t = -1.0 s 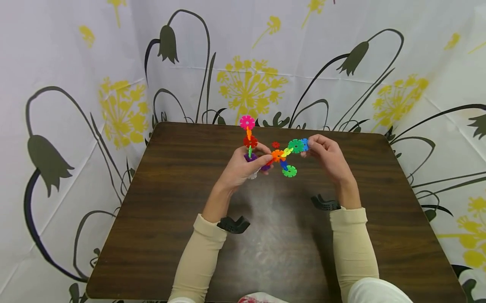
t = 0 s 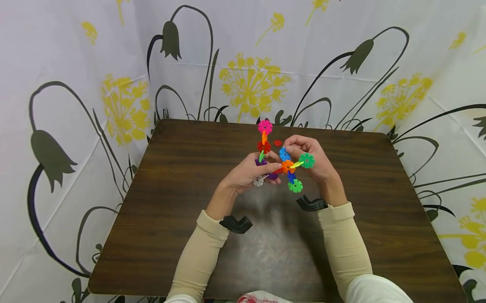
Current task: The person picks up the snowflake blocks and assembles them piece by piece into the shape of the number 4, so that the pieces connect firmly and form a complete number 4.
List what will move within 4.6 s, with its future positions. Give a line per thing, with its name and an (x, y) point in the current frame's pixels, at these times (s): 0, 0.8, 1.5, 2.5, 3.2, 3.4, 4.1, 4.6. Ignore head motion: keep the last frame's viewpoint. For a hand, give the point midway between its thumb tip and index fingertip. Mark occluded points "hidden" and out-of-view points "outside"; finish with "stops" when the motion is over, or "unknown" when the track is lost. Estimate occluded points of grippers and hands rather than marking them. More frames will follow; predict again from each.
multicolored snowflake block assembly: (279, 170) (273, 170) (272, 171) (270, 173) (267, 169) (263, 166) (254, 153) (254, 151)
light blue snowflake block: (285, 154) (275, 155) (276, 156) (272, 160) (268, 156) (265, 153) (258, 141) (257, 139)
left hand: (272, 165) (263, 165) (262, 166) (261, 169) (257, 163) (256, 162) (243, 153) (242, 152)
right hand: (275, 150) (269, 161) (269, 164) (267, 167) (266, 161) (272, 151) (270, 141) (268, 143)

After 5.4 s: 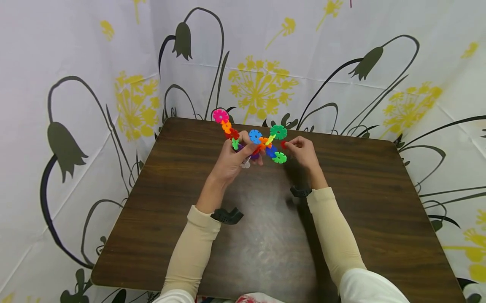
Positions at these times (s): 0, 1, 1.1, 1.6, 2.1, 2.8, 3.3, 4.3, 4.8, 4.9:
multicolored snowflake block assembly: (257, 149) (269, 151) (271, 152) (272, 156) (271, 157) (266, 158) (268, 158) (263, 158) stops
light blue snowflake block: (255, 136) (273, 138) (275, 141) (277, 145) (276, 145) (272, 147) (275, 148) (270, 149) stops
red snowflake block: (285, 146) (289, 125) (285, 128) (280, 132) (276, 134) (270, 138) (274, 139) (271, 140) stops
left hand: (244, 148) (260, 148) (262, 150) (264, 153) (262, 153) (258, 154) (261, 154) (256, 155) stops
right hand: (277, 144) (282, 122) (277, 125) (270, 130) (266, 131) (261, 146) (264, 147) (259, 150) stops

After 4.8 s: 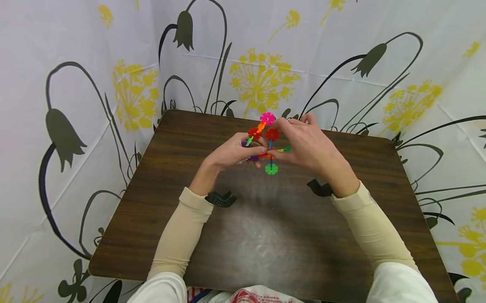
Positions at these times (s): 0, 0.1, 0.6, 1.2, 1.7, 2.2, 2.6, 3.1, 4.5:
multicolored snowflake block assembly: (263, 154) (262, 154) (264, 154) (263, 157) (264, 158) (263, 157) (264, 156) (264, 151) (272, 163)
light blue snowflake block: (271, 145) (270, 145) (271, 145) (272, 148) (273, 152) (272, 150) (272, 146) (270, 140) (279, 159)
red snowflake block: (272, 135) (271, 135) (272, 135) (272, 138) (273, 142) (274, 140) (272, 136) (269, 132) (279, 154)
right hand: (261, 144) (261, 145) (261, 144) (262, 148) (266, 153) (266, 151) (261, 148) (271, 151) (277, 164)

